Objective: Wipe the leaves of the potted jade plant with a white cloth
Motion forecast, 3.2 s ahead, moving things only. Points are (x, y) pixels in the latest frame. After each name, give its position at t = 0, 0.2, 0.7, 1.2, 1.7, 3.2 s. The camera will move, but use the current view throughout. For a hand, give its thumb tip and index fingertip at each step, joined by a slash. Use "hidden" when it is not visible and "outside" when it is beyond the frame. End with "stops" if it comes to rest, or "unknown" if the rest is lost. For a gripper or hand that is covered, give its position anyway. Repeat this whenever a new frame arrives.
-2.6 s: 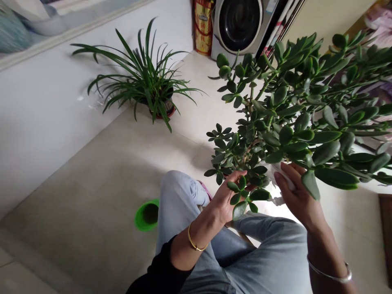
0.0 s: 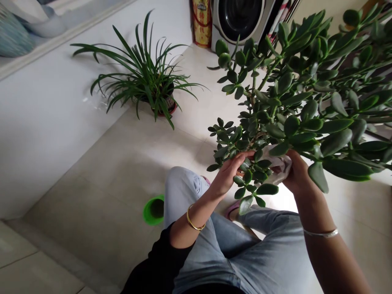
white cloth: (279, 165) (280, 168) (272, 164) (263, 159) (262, 158) (260, 161)
right hand: (282, 148)/(271, 156) (282, 149)/(263, 151) unknown

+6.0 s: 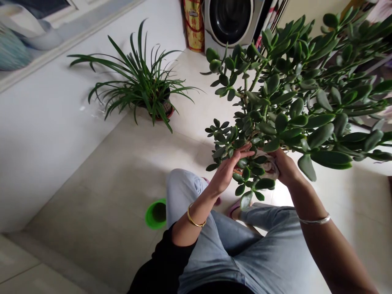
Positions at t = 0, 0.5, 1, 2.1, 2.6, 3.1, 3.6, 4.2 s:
white cloth: (268, 166) (268, 164) (269, 169) (270, 181) (282, 180) (249, 198) (248, 192) (261, 191)
left hand: (238, 152)/(257, 152) (238, 151)/(256, 152) (237, 150)/(256, 159) (247, 152)/(260, 160) unknown
right hand: (267, 138)/(250, 149) (264, 141)/(252, 147) (276, 145)/(261, 153) (274, 160)/(262, 173) (292, 161)/(277, 171) (259, 185)/(248, 172) (256, 183)/(245, 171) (266, 179)/(259, 179)

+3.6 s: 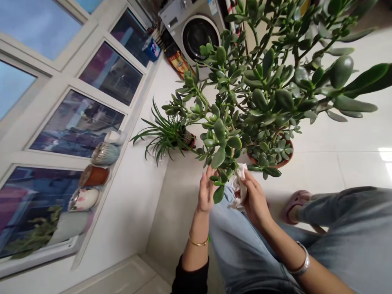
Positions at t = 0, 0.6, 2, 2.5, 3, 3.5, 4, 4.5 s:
white cloth: (239, 188) (246, 184) (249, 183) (244, 167) (238, 162) (240, 168) (239, 159) (239, 164)
left hand: (204, 170)/(218, 158) (236, 187)/(238, 173) (234, 178)/(234, 160) (239, 180)/(235, 168) (236, 180)/(236, 167) stops
right hand: (239, 178)/(236, 169) (244, 172)/(243, 173) (242, 168)/(243, 174) (243, 166)/(238, 166) (240, 168)/(230, 164) (244, 175)/(231, 173) (242, 166)/(232, 161) (243, 172)/(232, 166)

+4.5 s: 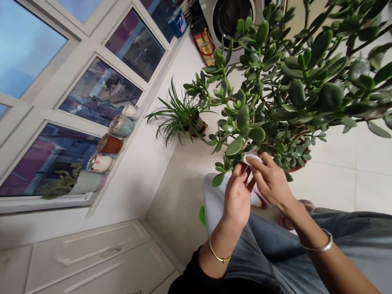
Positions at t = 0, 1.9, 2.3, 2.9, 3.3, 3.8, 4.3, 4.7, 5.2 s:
white cloth: (251, 160) hidden hidden (286, 186) (282, 177) (282, 176) (286, 173) (283, 180) (284, 180)
left hand: (246, 173)/(250, 161) (247, 183)/(246, 167) (253, 180)/(252, 174) (274, 179)/(275, 173) (270, 171)/(274, 168) (269, 169)/(275, 167) stops

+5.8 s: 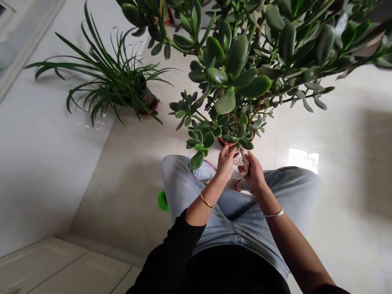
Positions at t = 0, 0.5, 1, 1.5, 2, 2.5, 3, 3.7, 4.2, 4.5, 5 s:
white cloth: (239, 165) (239, 164) (240, 166) (239, 173) (263, 172) (238, 164) (236, 153) (235, 145) (240, 150) (237, 147) (235, 147)
left hand: (239, 146)/(237, 144) (238, 142)/(235, 144) (238, 141)/(234, 145) (239, 142)/(234, 144) (241, 148)/(235, 147) (225, 151)/(225, 143) (231, 148)/(233, 138) (231, 145)/(235, 137) (233, 144)/(237, 138) (232, 144)/(237, 138) (228, 141)/(237, 137)
right hand: (244, 154)/(243, 153) (241, 156)/(240, 149) (241, 155)/(240, 153) (241, 162)/(238, 159) (265, 168)/(261, 159) (237, 167)/(235, 155) (231, 162)/(232, 148) (229, 160)/(229, 146) (231, 163)/(235, 149) (229, 161)/(231, 147) (228, 161)/(230, 146)

